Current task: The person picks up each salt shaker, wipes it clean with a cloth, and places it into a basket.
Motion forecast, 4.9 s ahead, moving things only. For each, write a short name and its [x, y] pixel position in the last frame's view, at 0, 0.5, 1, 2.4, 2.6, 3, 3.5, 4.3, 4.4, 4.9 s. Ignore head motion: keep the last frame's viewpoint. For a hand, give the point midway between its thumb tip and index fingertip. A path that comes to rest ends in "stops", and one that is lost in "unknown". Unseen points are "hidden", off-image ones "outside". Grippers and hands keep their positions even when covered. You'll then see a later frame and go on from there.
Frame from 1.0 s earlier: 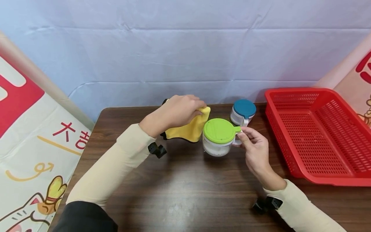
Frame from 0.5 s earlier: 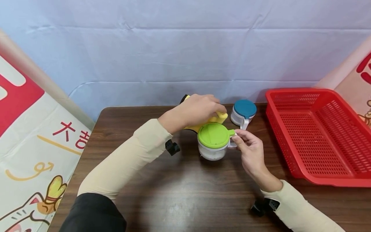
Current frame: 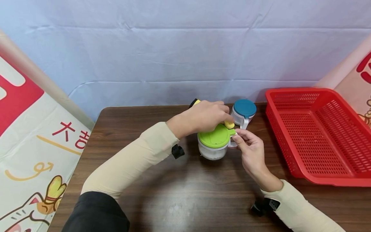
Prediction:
salt shaker with green lid: [214, 140] [213, 141] [212, 141] [221, 135] [222, 133] [224, 132] [222, 134] [211, 143] stops
yellow cloth with black edge: [206, 114] [205, 114] [200, 120] [186, 134] [187, 134] [186, 138] [185, 131] [202, 125] [202, 125] [196, 129]
left hand: [230, 122] [227, 122] [222, 120] [208, 120] [207, 120] [207, 124] [204, 115] [231, 122] [232, 123] [228, 123]
right hand: [236, 132] [236, 132] [236, 133] [244, 128] [245, 127] [248, 126] [246, 128] [235, 133] stops

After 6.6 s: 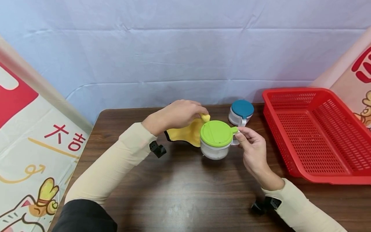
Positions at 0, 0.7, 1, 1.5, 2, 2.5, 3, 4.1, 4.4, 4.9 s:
yellow cloth with black edge: [187, 131] [189, 131] [189, 128] [186, 130] [180, 130] [195, 136] [203, 141] [202, 135] [203, 132] [198, 126]
left hand: [208, 118] [205, 117] [200, 114] [198, 112] [202, 112] [223, 118] [238, 135] [236, 129] [233, 125] [229, 117]

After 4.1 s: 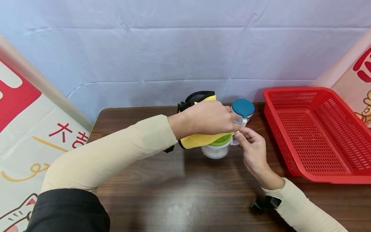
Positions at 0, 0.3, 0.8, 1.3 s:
yellow cloth with black edge: [203, 134] [203, 131] [199, 125] [194, 115]
left hand: [236, 128] [234, 124] [229, 116] [223, 107]

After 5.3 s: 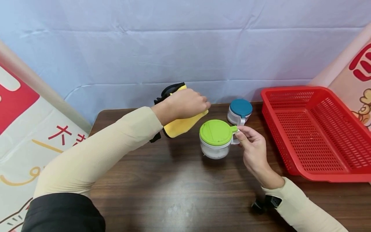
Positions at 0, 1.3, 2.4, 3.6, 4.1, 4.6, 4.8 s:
salt shaker with green lid: [216, 139] [221, 138] [219, 148] [217, 141] stops
yellow cloth with black edge: [181, 119] [185, 144] [205, 139] [205, 132] [200, 127] [190, 119] [188, 118]
left hand: [207, 110] [214, 132] [239, 134] [236, 122] [230, 116] [217, 107] [215, 107]

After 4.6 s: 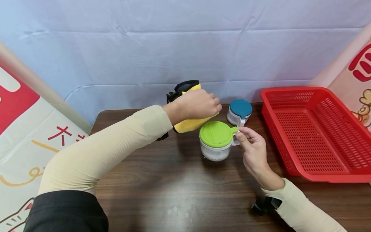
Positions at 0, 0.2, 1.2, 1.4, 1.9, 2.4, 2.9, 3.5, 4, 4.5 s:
salt shaker with green lid: [216, 140] [216, 140] [219, 140] [221, 139] [223, 139] [224, 138] [225, 136] [238, 124] [252, 104] [267, 86]
yellow cloth with black edge: [190, 119] [188, 119] [160, 127] [146, 132] [125, 149] [117, 160] [116, 165] stops
left hand: [217, 108] [214, 107] [183, 113] [169, 116] [142, 129] [130, 137] [127, 146] stops
right hand: [240, 130] [240, 130] [244, 129] [246, 130] [247, 128] [249, 128] [250, 126] [265, 113] [281, 91] [295, 74]

